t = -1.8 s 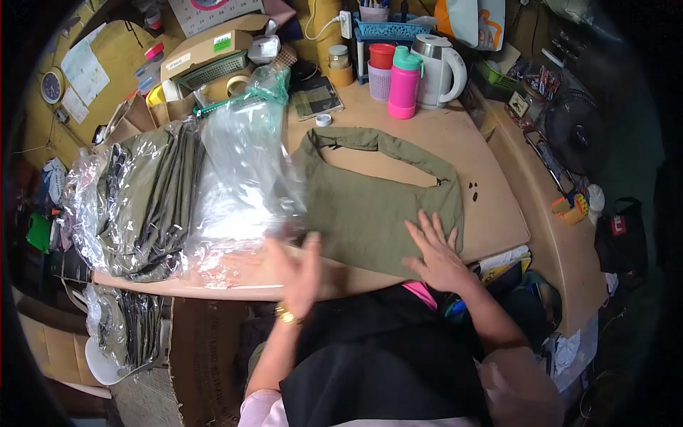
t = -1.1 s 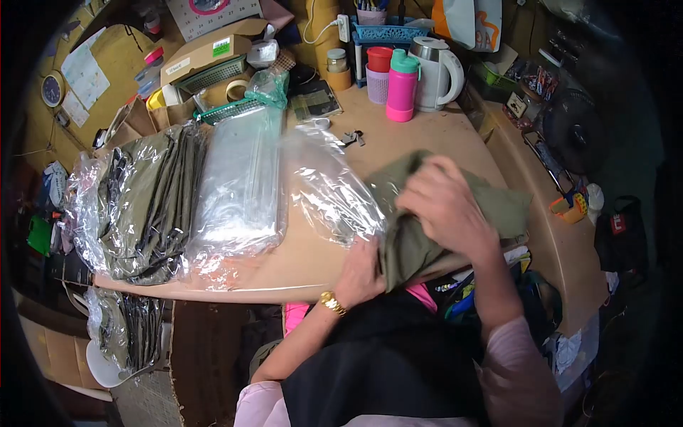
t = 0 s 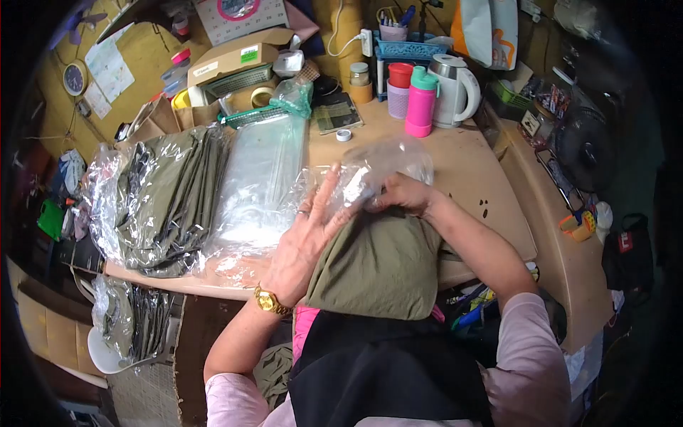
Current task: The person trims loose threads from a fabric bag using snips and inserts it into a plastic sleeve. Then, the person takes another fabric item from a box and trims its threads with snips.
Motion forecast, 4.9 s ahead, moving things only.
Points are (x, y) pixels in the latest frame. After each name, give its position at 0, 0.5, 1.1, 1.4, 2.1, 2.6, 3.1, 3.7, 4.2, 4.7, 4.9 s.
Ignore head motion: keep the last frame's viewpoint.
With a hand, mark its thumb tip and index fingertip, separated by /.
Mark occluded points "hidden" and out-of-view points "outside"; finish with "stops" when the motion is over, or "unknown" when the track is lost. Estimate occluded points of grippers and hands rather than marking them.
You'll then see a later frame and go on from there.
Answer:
olive green fabric bag: (379, 262) (415, 223) (390, 204) (390, 222) (380, 258) (404, 243) (418, 209) (409, 216) (411, 219) (402, 235) (402, 237)
clear plastic sleeve: (363, 181) (365, 184) (362, 198) (360, 221) (390, 256) (419, 253) (421, 224) (414, 241) (423, 242) stops
left hand: (311, 228)/(348, 188) (360, 264)/(368, 183) (337, 278)/(362, 216) (363, 321)/(401, 277) (438, 200)/(449, 186) (402, 320)/(413, 256) (389, 286)/(402, 268) (368, 339)/(404, 290) (414, 332)/(430, 325) (345, 222)/(333, 217) (346, 239)/(333, 246)
right hand: (370, 206)/(355, 190) (390, 184)/(386, 171) (341, 250)/(323, 235) (357, 237)/(348, 206) (335, 260)/(319, 230) (387, 214)/(392, 181) (358, 218)/(352, 194) (356, 263)/(340, 231) (343, 245)/(335, 219) (400, 191)/(407, 168) (396, 185)/(404, 157)

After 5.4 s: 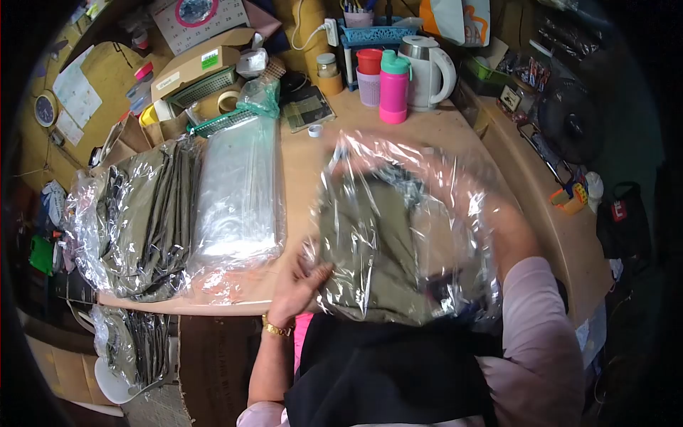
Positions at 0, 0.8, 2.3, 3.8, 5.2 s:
olive green fabric bag: (374, 246) (270, 160) (291, 251) (319, 243) (298, 233)
clear plastic sleeve: (403, 235) (308, 126) (336, 241) (361, 245) (369, 217)
left hand: (327, 264)/(317, 237) (219, 236)/(216, 225) (290, 203)/(274, 188) (264, 214)/(254, 222) (251, 237)/(225, 231)
right hand: (333, 169)/(322, 142) (432, 39)/(422, 48) (395, 223)/(393, 215) (387, 177)/(384, 163) (472, 182)/(477, 187)

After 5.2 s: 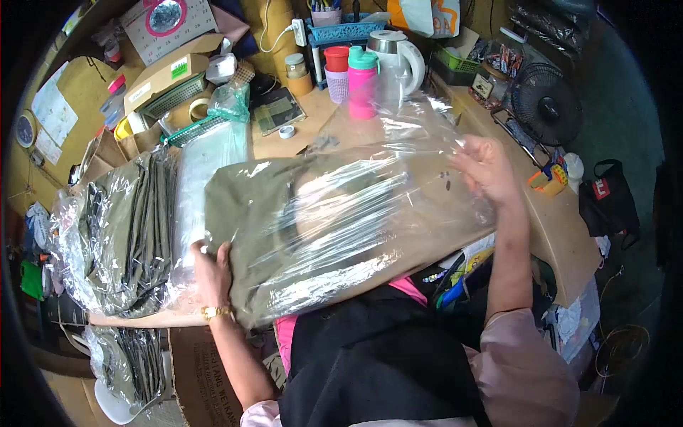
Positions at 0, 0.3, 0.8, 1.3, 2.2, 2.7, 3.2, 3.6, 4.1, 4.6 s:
olive green fabric bag: (272, 235) (270, 241) (245, 238) (206, 232) (238, 263) (233, 261) (233, 266) (235, 269) (238, 268) (247, 262)
clear plastic sleeve: (341, 213) (326, 222) (310, 215) (275, 199) (292, 240) (276, 230) (235, 235) (242, 237) (249, 237) (268, 270)
left hand: (228, 243)/(203, 239) (233, 255)/(207, 253) unknown
right hand: (443, 170)/(449, 175) (424, 161)/(438, 167) unknown

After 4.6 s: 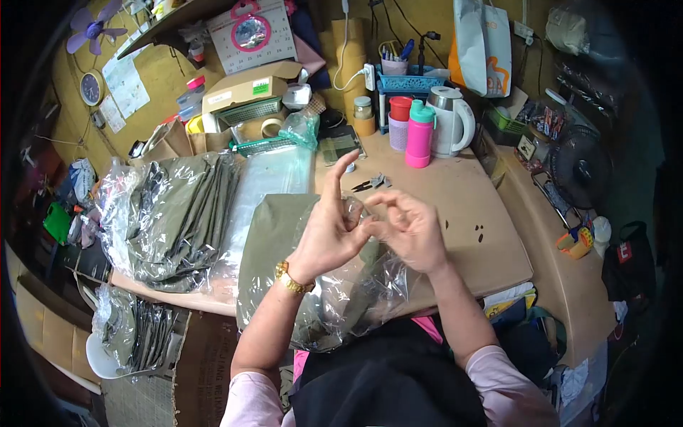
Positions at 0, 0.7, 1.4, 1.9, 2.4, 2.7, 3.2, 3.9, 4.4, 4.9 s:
left hand: (366, 220)/(351, 153) (350, 254)/(366, 257) (366, 246)/(368, 242) (373, 268)/(366, 268) (382, 263)/(354, 230) (373, 261)/(371, 253) (361, 255)/(363, 253) (370, 262)/(367, 254) (370, 267)/(369, 256) (367, 263)/(359, 254)
right hand: (368, 221)/(372, 195) (389, 204)/(393, 197) (377, 208)/(355, 215) (394, 204)/(392, 191) (364, 245)/(358, 243) (385, 229)/(373, 236) (385, 262)/(383, 247) (370, 256)/(375, 256) (375, 256)/(371, 243) (378, 251)/(380, 253)

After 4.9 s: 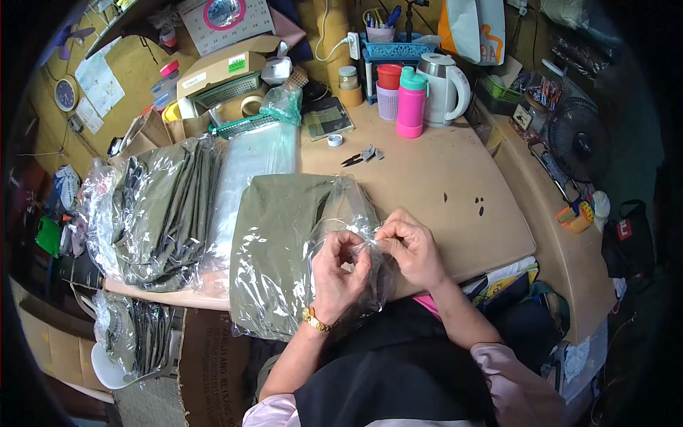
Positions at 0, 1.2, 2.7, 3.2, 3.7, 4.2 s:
olive green fabric bag: (287, 254) (302, 244) stops
clear plastic sleeve: (308, 254) (338, 244) (341, 236) (341, 231) (320, 238) (329, 232)
left hand: (365, 248)/(355, 238) (336, 272)/(314, 244) (344, 252)/(323, 229) (342, 252)/(321, 229) (337, 258)/(320, 231) (340, 252)/(318, 229)
right hand: (377, 235)/(379, 236) (409, 247)/(419, 239) (406, 184)/(401, 184) (413, 165)/(416, 178) (369, 217)/(375, 193) (426, 175)/(435, 154)

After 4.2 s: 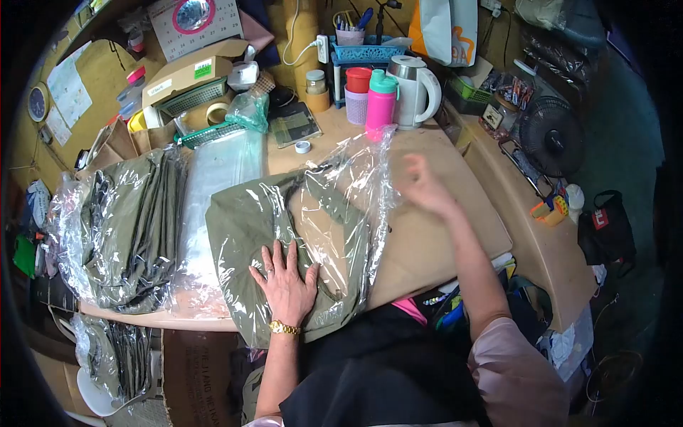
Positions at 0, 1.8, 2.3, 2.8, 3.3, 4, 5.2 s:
olive green fabric bag: (274, 256) hidden (275, 227) (309, 241) (309, 264) hidden (125, 262)
clear plastic sleeve: (302, 243) hidden (312, 220) (340, 239) (333, 260) hidden (128, 267)

